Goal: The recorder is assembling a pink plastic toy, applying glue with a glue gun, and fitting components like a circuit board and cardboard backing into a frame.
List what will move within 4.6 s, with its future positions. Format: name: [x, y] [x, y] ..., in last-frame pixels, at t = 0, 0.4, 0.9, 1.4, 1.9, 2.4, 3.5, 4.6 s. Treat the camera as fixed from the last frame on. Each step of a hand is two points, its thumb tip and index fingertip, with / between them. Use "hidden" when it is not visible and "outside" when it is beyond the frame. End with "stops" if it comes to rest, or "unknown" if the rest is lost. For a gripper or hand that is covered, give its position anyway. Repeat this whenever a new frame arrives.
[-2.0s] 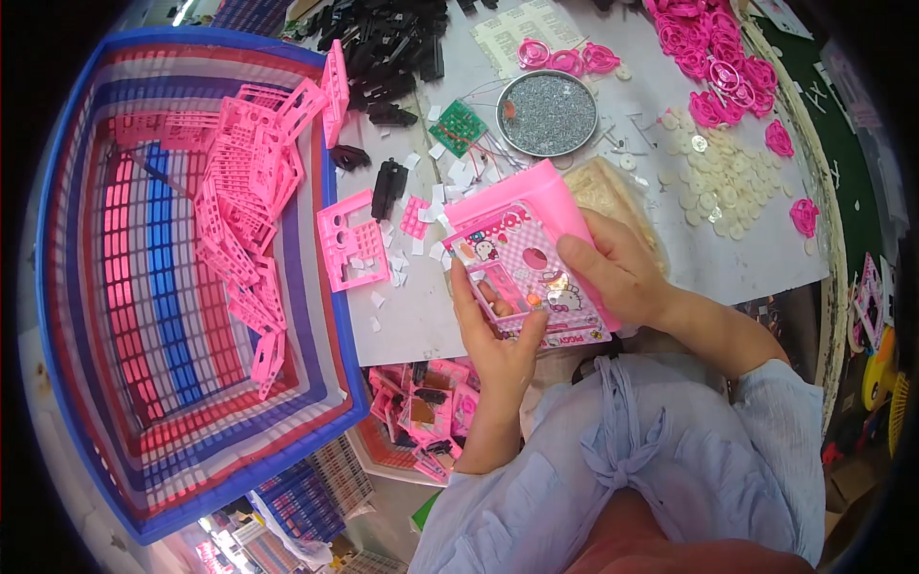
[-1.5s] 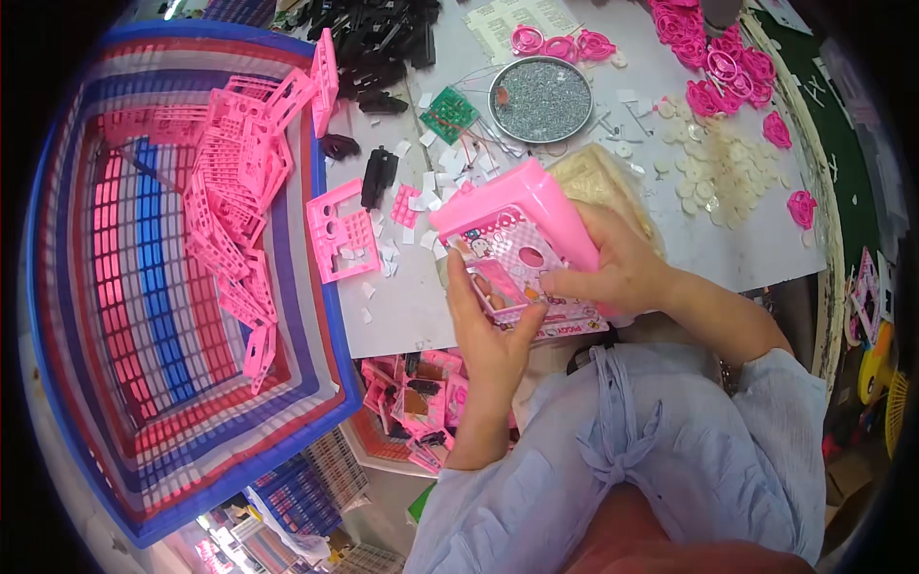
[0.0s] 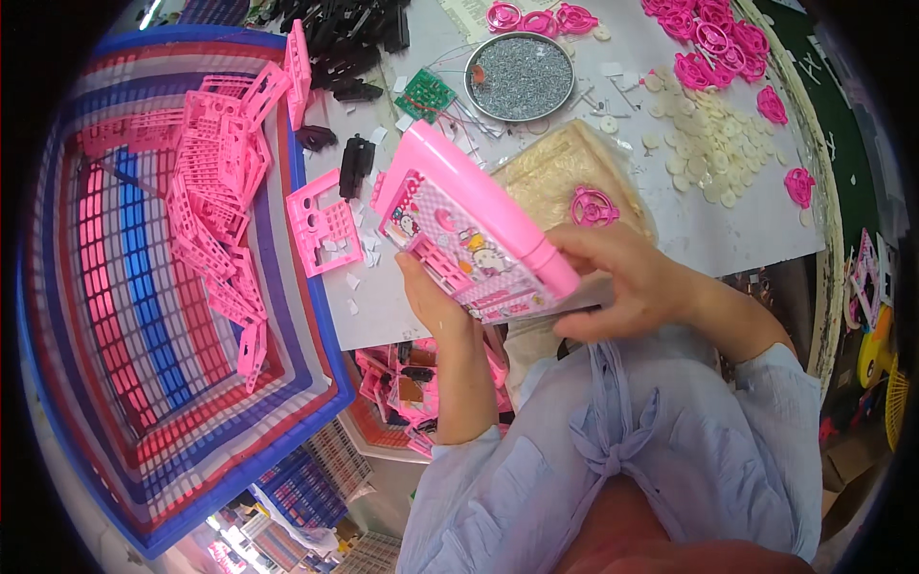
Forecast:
pink toy panel with cartoon sticker: [471, 230] [468, 238] [477, 231] [486, 185] [573, 217] [556, 200] [539, 205] [542, 209]
left hand: [396, 254]/[419, 221] [402, 264]/[420, 228] [368, 241]/[399, 215] [416, 247]/[456, 224] [505, 238]/[517, 218] [566, 262]/[573, 235] [594, 267]/[591, 257] [527, 96]/[521, 87]
right hand: [561, 311]/[524, 247] [552, 313]/[533, 263] [567, 290]/[542, 256] [588, 251]/[566, 208] [619, 191]/[585, 156] [614, 227]/[592, 177] [616, 243]/[616, 227] [607, 185]/[605, 162]

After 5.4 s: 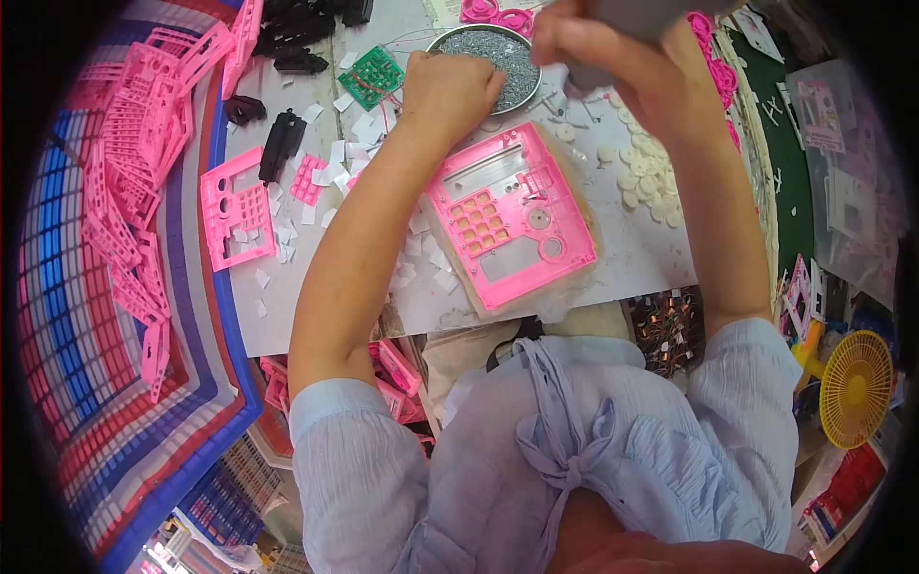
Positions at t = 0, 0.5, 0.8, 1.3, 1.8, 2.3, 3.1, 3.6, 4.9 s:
gray electric screwdriver: [625, 29] [763, 210] [738, 203] [631, 211] [742, 65] outside stops
pink keypad button grid: [376, 179] [376, 179] [376, 179] [376, 179] [377, 180] [358, 187] [471, 228] hidden [473, 238]
green and brown circuit board with wires: [370, 77] [370, 77] [370, 77] [370, 77] [370, 77] [370, 77] [370, 77] [370, 77] [400, 125]
left hand: [502, 83]/[484, 87] [560, 253]/[556, 245] [559, 249]/[542, 219] [541, 253]/[543, 238] [383, 187]/[364, 173] [369, 199]/[349, 188] [421, 268]/[412, 249] [288, 163]/[282, 158] [391, 202]/[357, 183]
right hand: [563, 31]/outside [662, 261]/[626, 172] [617, 239]/[599, 175] [528, 235]/[530, 209] [680, 77]/[643, 28] [678, 127]/[702, 70] [480, 219]/[465, 194] [502, 321]/[470, 224] [436, 111]/[416, 119]

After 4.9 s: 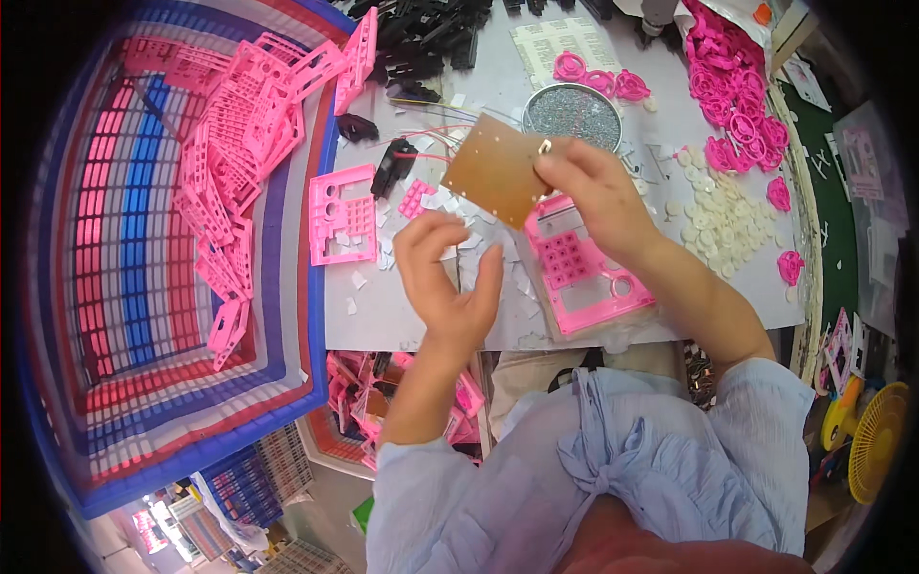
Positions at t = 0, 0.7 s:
green and brown circuit board with wires: [497, 169] [484, 250]
left hand: [495, 234]/[474, 214] [487, 266]/[486, 238]
right hand: [537, 165]/[518, 169] [546, 220]/[535, 224]

